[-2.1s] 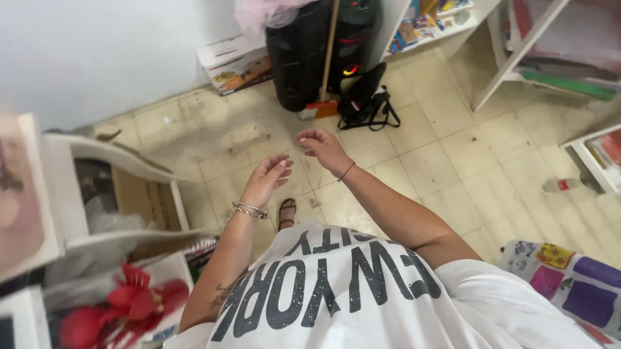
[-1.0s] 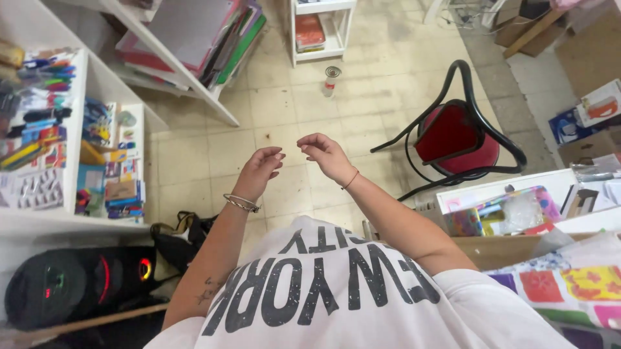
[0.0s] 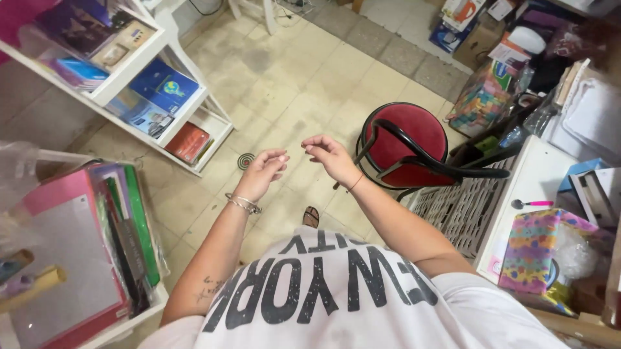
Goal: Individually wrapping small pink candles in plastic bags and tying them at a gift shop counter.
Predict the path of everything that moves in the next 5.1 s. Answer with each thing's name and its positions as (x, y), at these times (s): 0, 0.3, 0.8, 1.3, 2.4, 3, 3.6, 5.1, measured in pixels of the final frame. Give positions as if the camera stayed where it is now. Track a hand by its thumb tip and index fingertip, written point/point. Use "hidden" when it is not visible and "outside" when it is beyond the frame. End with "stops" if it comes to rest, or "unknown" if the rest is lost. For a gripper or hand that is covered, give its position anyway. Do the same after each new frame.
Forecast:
left hand: (283, 158)/(283, 151) (306, 76)/(306, 74) outside outside outside outside outside outside
right hand: (307, 148)/(305, 142) (328, 69)/(326, 65) outside outside outside outside outside outside

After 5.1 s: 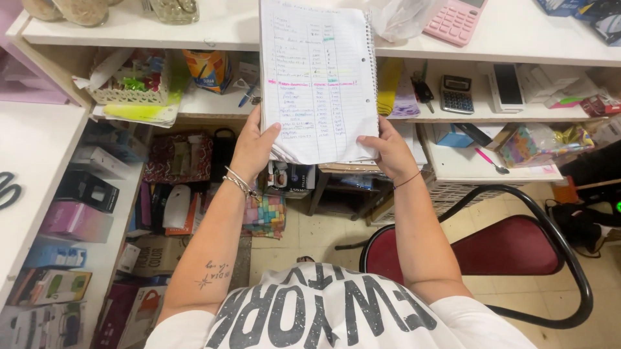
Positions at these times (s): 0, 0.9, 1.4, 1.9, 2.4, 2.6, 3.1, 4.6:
spiral notebook with handwritten pages: (318, 82) (85, 205) outside outside outside outside stops
black-handled scissors: (8, 191) (8, 191) (8, 191) (8, 191) (8, 191) outside (1, 218) (237, 160)
left hand: (284, 125)/(268, 101) (99, 283)/(67, 279) outside outside outside outside (2, 221)/(0, 226) (228, 167)/(235, 163)
right hand: (356, 139)/(363, 112) (164, 182)/(161, 171) (1, 293)/(11, 274) outside outside outside (4, 219)/outside (243, 174)/(244, 159)

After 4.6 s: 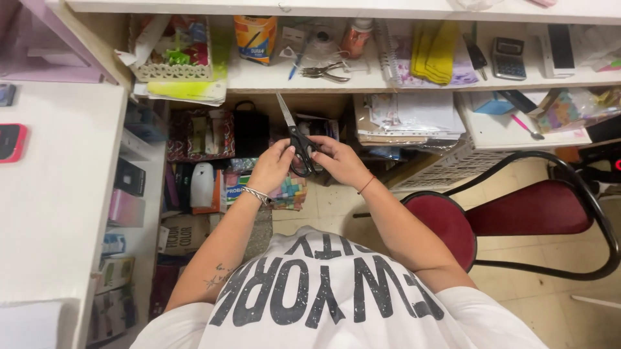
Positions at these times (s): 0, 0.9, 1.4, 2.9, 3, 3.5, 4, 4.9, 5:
black-handled scissors: (297, 139) (292, 70) (270, 63) stops
small crumpled wrapper scrap: hidden hidden hidden hidden hidden (257, 81) (187, 212) outside outside
left hand: (295, 148)/(296, 142) (268, 72)/(251, 59) (252, 62)/(230, 47) (281, 54)/(279, 52) (281, 59)/(278, 54) (252, 81)/(248, 76) (186, 213)/(177, 211) outside outside
right hand: (312, 154)/(308, 138) (301, 84)/(304, 77) (280, 61)/(280, 54) (304, 78)/(301, 74) (301, 79)/(296, 76) (267, 84)/(266, 72) (194, 210)/(181, 207) outside outside

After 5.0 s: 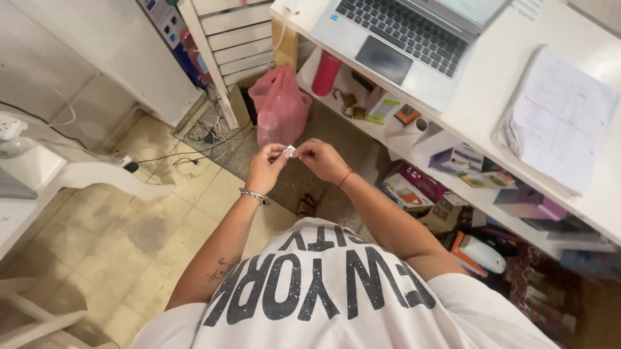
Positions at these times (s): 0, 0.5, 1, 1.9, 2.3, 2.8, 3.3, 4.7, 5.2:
small crumpled wrapper scrap: (289, 151) (297, 90) hidden hidden hidden hidden hidden hidden hidden
left hand: (288, 156)/(287, 148) (287, 112)/(286, 106) (293, 106)/(290, 103) (355, 134)/(358, 132) (445, 239)/(447, 237) outside outside outside outside
right hand: (301, 156)/(296, 154) (303, 99)/(296, 98) (304, 90)/(301, 96) (358, 136)/(357, 132) (445, 240)/(446, 232) outside outside outside outside

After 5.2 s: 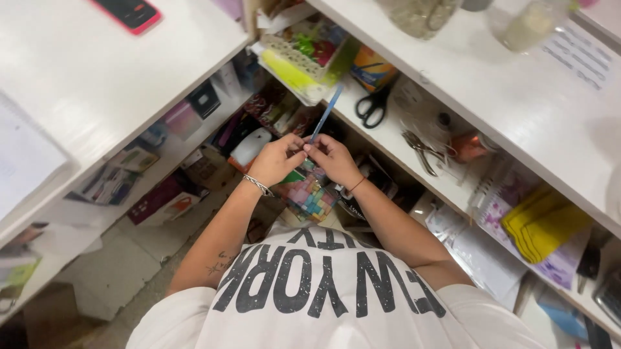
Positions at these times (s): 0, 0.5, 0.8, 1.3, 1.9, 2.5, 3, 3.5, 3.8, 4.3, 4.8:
blue ballpoint pen: (326, 112) (145, 116) (41, 102) outside (22, 130) stops
translucent white plastic bag: outside outside outside outside outside outside outside outside outside outside (529, 208)
left hand: (307, 155)/(303, 147) (182, 166)/(172, 159) (98, 153)/(92, 142) (71, 157)/(57, 141) (185, 133)/(187, 125) (426, 243)/(431, 235) (552, 269)/(569, 262) outside outside outside (504, 201)/(516, 203)
right hand: (304, 149)/(308, 147) (169, 155)/(170, 147) (98, 141)/(105, 128) (60, 137)/(71, 120) (189, 130)/(195, 113) (432, 244)/(441, 232) (548, 293)/(572, 289) outside outside outside (456, 228)/(477, 215)

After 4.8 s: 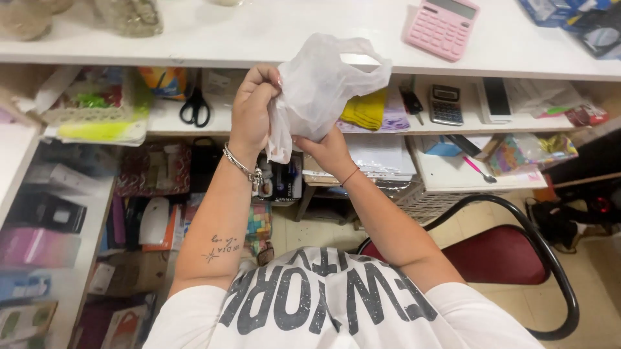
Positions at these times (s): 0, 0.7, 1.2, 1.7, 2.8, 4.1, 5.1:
translucent white plastic bag: (320, 89) (50, 183) outside outside outside outside hidden
left hand: (277, 92)/(276, 86) outside/(3, 209) outside outside outside (64, 204)/(60, 191) (250, 115)/(251, 108)
right hand: (294, 138)/(303, 120) (86, 222)/(79, 182) outside outside outside (86, 206)/(79, 194) (289, 128)/(289, 119)

